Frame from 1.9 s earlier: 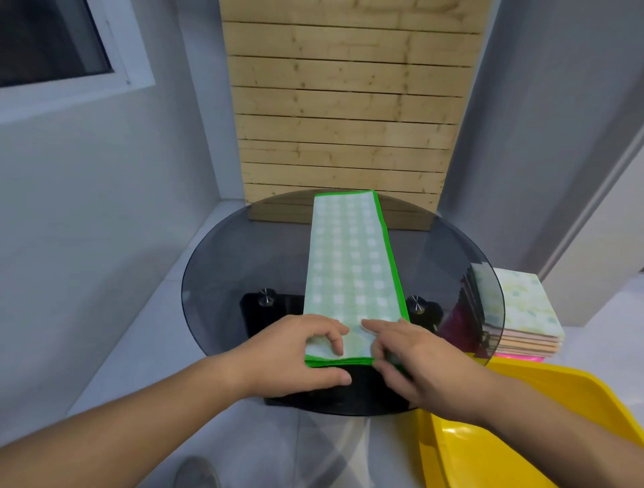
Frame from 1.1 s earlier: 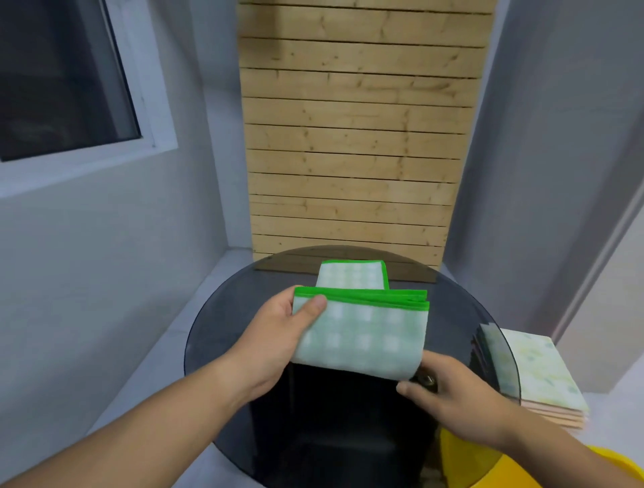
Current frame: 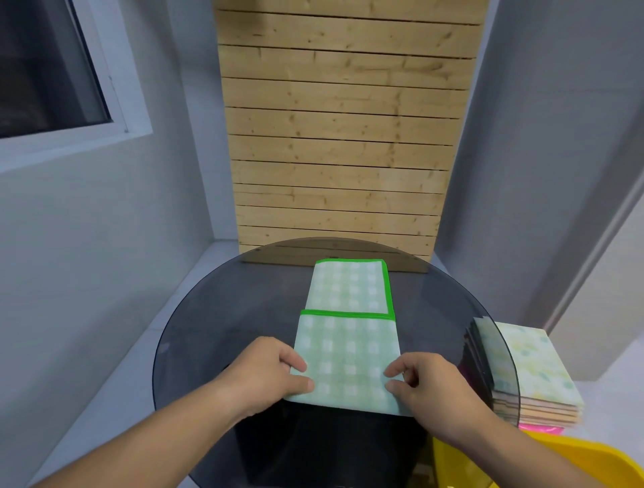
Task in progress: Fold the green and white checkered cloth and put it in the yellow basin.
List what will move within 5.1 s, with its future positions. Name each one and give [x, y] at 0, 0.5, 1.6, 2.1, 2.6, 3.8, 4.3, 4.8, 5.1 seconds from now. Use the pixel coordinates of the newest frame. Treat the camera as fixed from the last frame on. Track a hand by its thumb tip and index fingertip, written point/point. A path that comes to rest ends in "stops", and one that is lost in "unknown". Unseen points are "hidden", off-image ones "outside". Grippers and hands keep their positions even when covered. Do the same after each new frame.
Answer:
green and white checkered cloth: [348, 337] [350, 338] [348, 344] [346, 342] [344, 342] [340, 341] [347, 360] [356, 345] [356, 343]
left hand: [316, 382]/[304, 368] [328, 394]/[306, 363] [313, 403]/[326, 360] [318, 406]/[322, 358] [310, 404]/[321, 358] [314, 431]/[312, 381] [289, 373]/[312, 354] [304, 361]/[263, 381] [309, 353]/[289, 354]
right hand: [388, 377]/[386, 375] [383, 390]/[386, 371] [375, 410]/[390, 371] [329, 403]/[339, 360] [398, 393]/[385, 356] [383, 406]/[386, 403] [386, 372]/[397, 394] [407, 362]/[395, 379] [390, 380]/[391, 359]

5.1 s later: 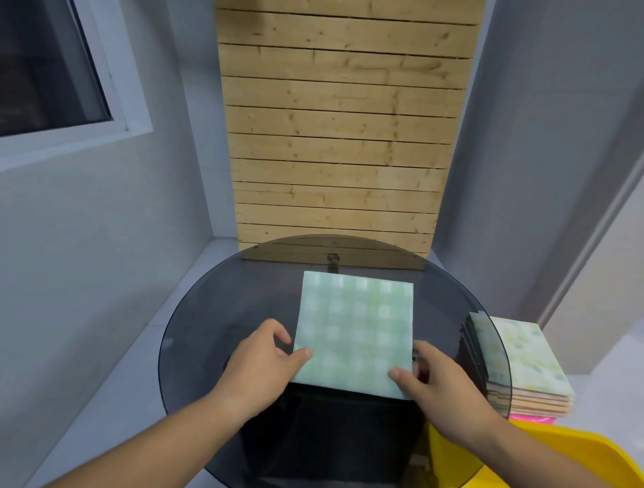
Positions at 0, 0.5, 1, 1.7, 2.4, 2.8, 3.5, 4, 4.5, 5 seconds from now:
green and white checkered cloth: [355, 334] [350, 347] [348, 347] [354, 345] [347, 341] stops
left hand: [310, 343]/[290, 345] [316, 361]/[313, 340] [327, 383]/[293, 382] [334, 367]/[330, 329] [326, 372]/[321, 330] [311, 370]/[325, 334] [323, 364]/[327, 340] [333, 337]/[332, 302] stops
right hand: [388, 369]/[388, 349] [380, 373]/[389, 363] [382, 378]/[380, 351] [377, 375]/[382, 352] [365, 358]/[364, 328] [389, 362]/[371, 334] [384, 367]/[371, 337] [348, 336]/[356, 300] [353, 335]/[365, 296] [359, 333]/[368, 292]

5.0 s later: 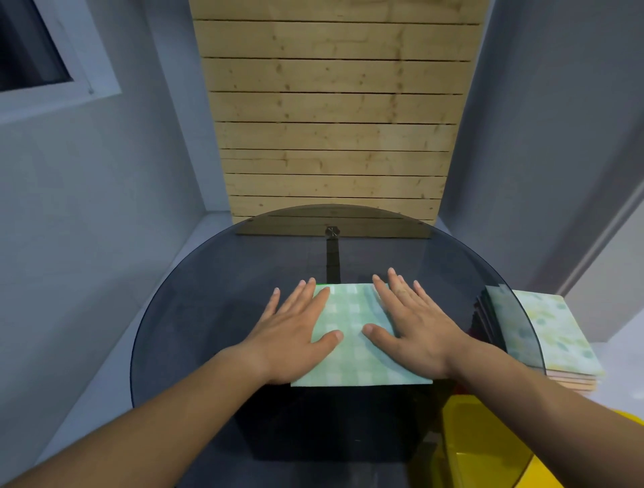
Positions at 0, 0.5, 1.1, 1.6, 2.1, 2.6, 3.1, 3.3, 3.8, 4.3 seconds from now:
green and white checkered cloth: [352, 334] [356, 333] [390, 354] [631, 364] [615, 338] [548, 332] [536, 331] [537, 332] [541, 337] [569, 335]
stack of folded floral cloths: [541, 334] [541, 334] [541, 334] [541, 334] [541, 334] [541, 334] [560, 380] [559, 381] [564, 385] [597, 387]
left hand: [338, 328]/[328, 282] [314, 327]/[287, 301] [351, 363]/[330, 335] [560, 354]/[535, 323] [611, 349]/[556, 311] [533, 330]/[508, 316] [514, 307]/[496, 321] [515, 311]/[494, 323] [506, 323]/[494, 332] [530, 321]/[527, 326]
right hand: [364, 321]/[373, 272] [407, 311]/[414, 306] [447, 352]/[436, 332] outside outside [579, 336]/[577, 323] [575, 321]/[564, 336] [574, 320]/[558, 341] [580, 329]/[563, 347] [608, 327]/[586, 339]

